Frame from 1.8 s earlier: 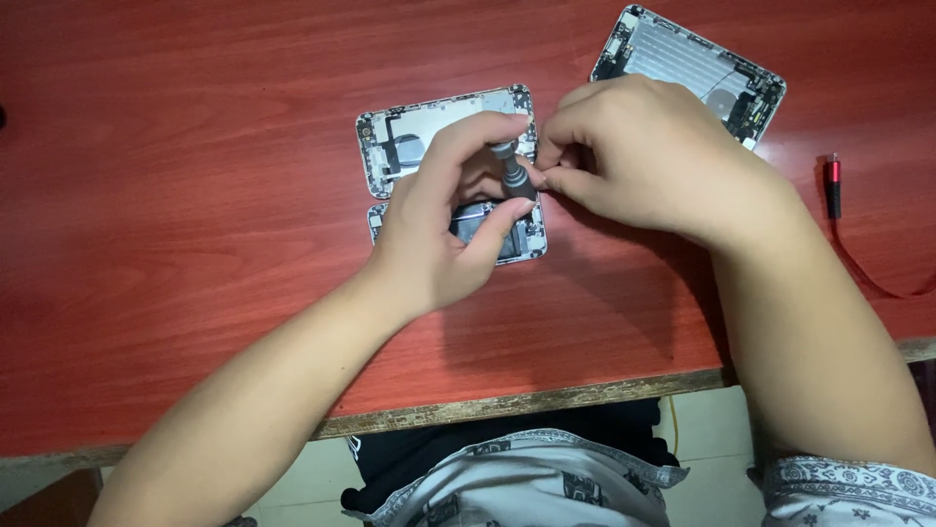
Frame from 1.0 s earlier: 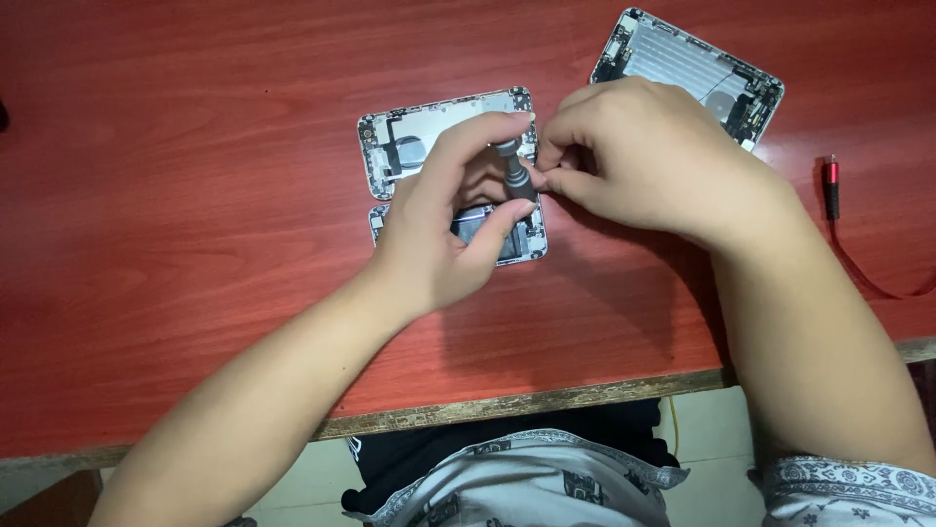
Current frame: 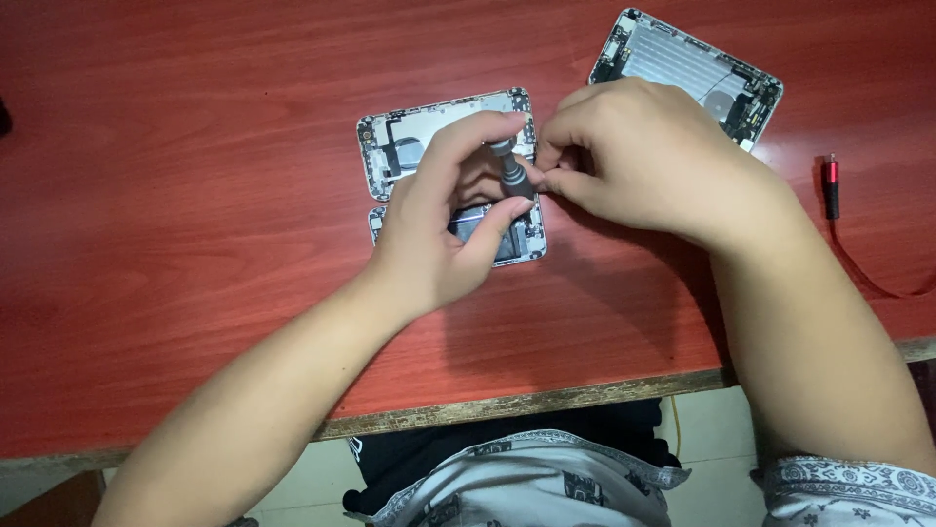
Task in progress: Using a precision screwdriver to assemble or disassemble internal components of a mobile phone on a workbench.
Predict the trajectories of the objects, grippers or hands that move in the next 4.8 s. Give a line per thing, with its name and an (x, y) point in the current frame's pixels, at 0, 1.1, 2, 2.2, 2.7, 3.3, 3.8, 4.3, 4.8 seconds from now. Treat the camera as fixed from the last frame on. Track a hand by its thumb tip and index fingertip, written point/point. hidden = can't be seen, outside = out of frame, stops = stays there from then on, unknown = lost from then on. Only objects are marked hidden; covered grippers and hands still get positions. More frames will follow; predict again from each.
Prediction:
right hand: (538, 175)/(564, 178) (545, 173)/(567, 185) (557, 174)/(563, 183) stops

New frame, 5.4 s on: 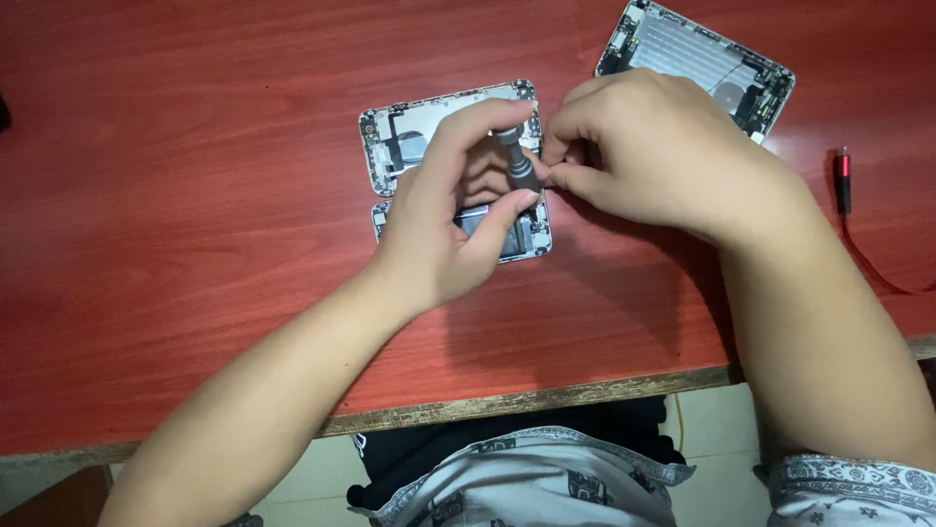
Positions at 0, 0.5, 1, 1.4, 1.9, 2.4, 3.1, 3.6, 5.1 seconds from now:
gray precision screwdriver: (519, 167) (514, 237) (516, 209) (515, 205) (526, 178) stops
left hand: (529, 199)/(526, 114) (520, 220)/(571, 182) (500, 235)/(576, 203) (540, 212)/(554, 152) (534, 204)/(534, 127) stops
right hand: (545, 172)/(574, 177) (580, 168)/(568, 183) (571, 173)/(567, 183) (570, 166)/(598, 177) (566, 168)/(563, 180) stops

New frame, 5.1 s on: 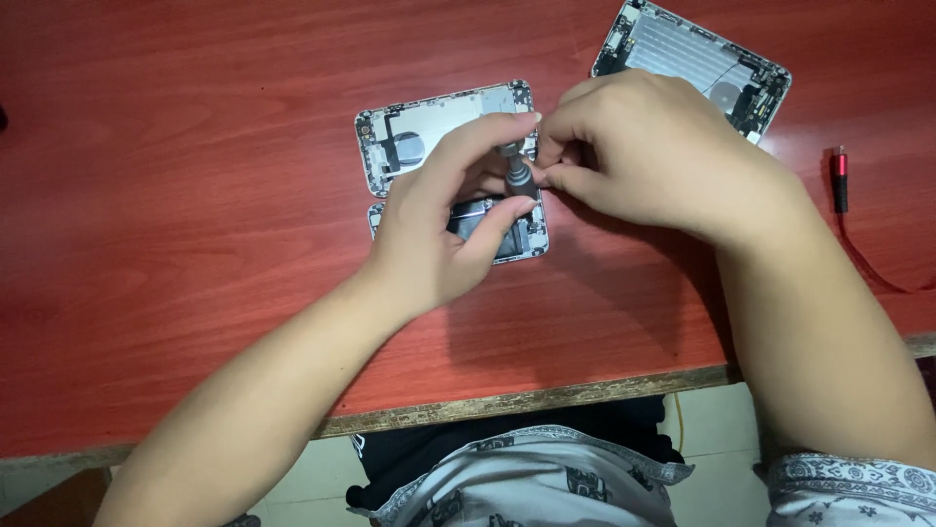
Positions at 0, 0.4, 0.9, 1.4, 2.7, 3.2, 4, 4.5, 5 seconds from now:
gray precision screwdriver: (518, 176) (518, 177) (428, 119) (422, 110) hidden hidden (136, 57) (214, 125) (522, 185)
left hand: (528, 200)/(527, 125) (527, 200)/(528, 127) (462, 140)/(379, 52) (453, 133)/(368, 48) unknown
right hand: (560, 168)/(558, 177) (557, 170)/(557, 177) (511, 149)/(520, 150) (487, 168)/(494, 165) (522, 142)/(530, 145) (519, 141)/(529, 146) (517, 144)/(525, 145) (516, 142)/(519, 141) (557, 165)/(581, 173)

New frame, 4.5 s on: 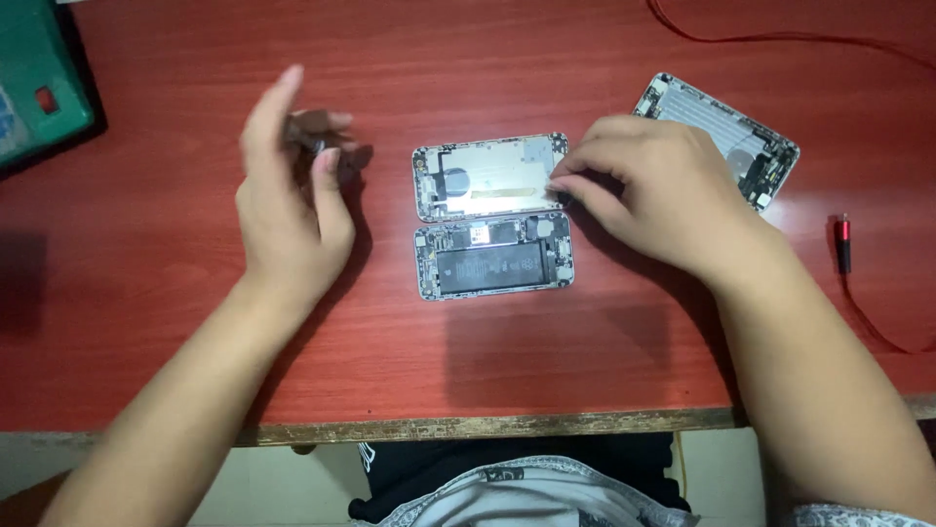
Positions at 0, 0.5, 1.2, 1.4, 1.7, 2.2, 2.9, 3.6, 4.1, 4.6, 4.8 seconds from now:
gray precision screwdriver: (312, 145) (563, 218) (565, 245) (581, 253) (565, 253) (591, 249) (562, 209) (559, 210) (561, 211) stops
left hand: (318, 147)/(290, 77) (573, 242)/(568, 179) (585, 248)/(592, 207) (561, 253)/(599, 241) (552, 271)/(625, 249) (580, 255)/(615, 227) (571, 241)/(566, 161) (567, 240)/(561, 164) (570, 243)/(565, 166) (569, 243)/(566, 166) (567, 244)/(572, 174)
right hand: (557, 182)/(559, 181) (590, 205)/(611, 214) (613, 209)/(609, 223) (584, 215)/(596, 222) (587, 215)/(600, 222) (601, 219)/(598, 226) (587, 209)/(597, 216) stops

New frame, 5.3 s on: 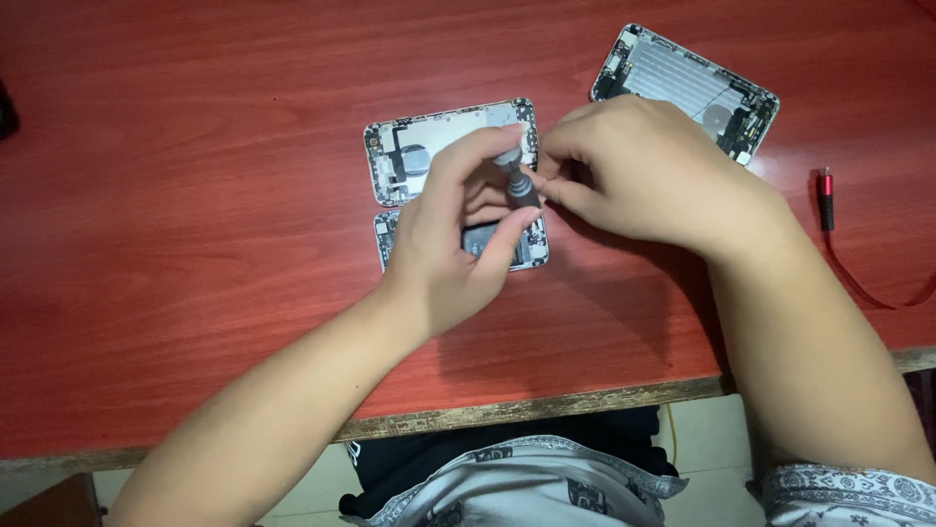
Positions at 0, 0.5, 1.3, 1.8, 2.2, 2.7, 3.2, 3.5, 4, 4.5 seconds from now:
gray precision screwdriver: (519, 186) (389, 99) (406, 103) (409, 104) (483, 152) (515, 176) (516, 188) (514, 189) (519, 249) (501, 220)
left hand: (532, 216)/(513, 135) (427, 120)/(320, 41) (444, 130)/(341, 45) (447, 133)/(347, 45) (502, 184)/(469, 96) (530, 210)/(515, 127) (525, 215)/(519, 140) (524, 215)/(523, 144) (493, 240)/(551, 212) (486, 232)/(557, 202)
right hand: (541, 181)/(567, 187) (515, 140)/(524, 142) (485, 157)/(494, 159) (517, 141)/(532, 142) (532, 169)/(547, 160) (540, 167)/(548, 164) (552, 191)/(573, 198) (551, 188)/(568, 194) (562, 191)/(569, 202) (566, 192)/(567, 202)

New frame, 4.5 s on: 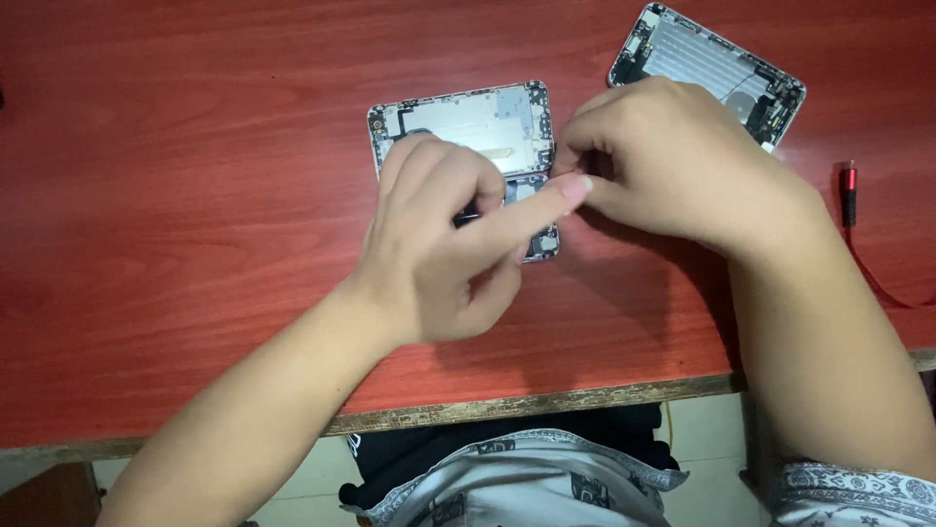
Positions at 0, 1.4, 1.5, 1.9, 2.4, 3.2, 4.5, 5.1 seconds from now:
gray precision screwdriver: (512, 209) (523, 174) (516, 167) (466, 128) (453, 120) (523, 184) (441, 124) (445, 134)
left hand: (495, 221)/(573, 191) (528, 199)/(529, 120) (522, 192)/(517, 114) (493, 158)/(435, 60) (482, 147)/(401, 53) (527, 209)/(526, 138) (472, 152)/(387, 71) (473, 156)/(387, 80)
right hand: (578, 181)/(579, 191) (564, 186)/(575, 190) (564, 184)/(582, 194) (536, 175)/(542, 169) (508, 185)/(519, 181) (542, 171)/(547, 166) (504, 172)/(518, 166) (500, 182)/(509, 180)

